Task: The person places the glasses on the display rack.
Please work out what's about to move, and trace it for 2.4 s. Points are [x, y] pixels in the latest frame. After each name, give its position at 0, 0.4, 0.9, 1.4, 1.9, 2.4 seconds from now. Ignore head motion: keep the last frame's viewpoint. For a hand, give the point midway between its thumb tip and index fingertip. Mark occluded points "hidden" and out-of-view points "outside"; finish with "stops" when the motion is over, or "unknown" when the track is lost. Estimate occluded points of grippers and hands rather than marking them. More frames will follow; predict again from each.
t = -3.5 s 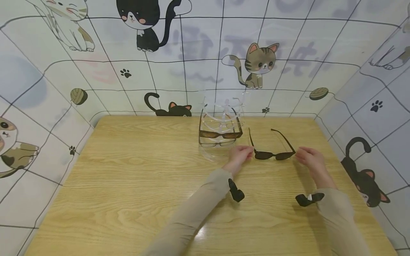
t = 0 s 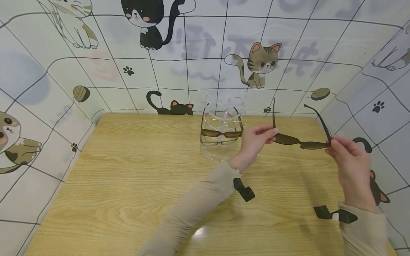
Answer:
black sunglasses: [301, 142] [300, 138] [294, 128] [275, 117] [253, 108] [235, 105]
left hand: [280, 129] [277, 123] [270, 112] [250, 103] [227, 94] [211, 92]
right hand: [333, 138] [334, 133] [329, 121] [311, 108] [286, 97] [265, 95]

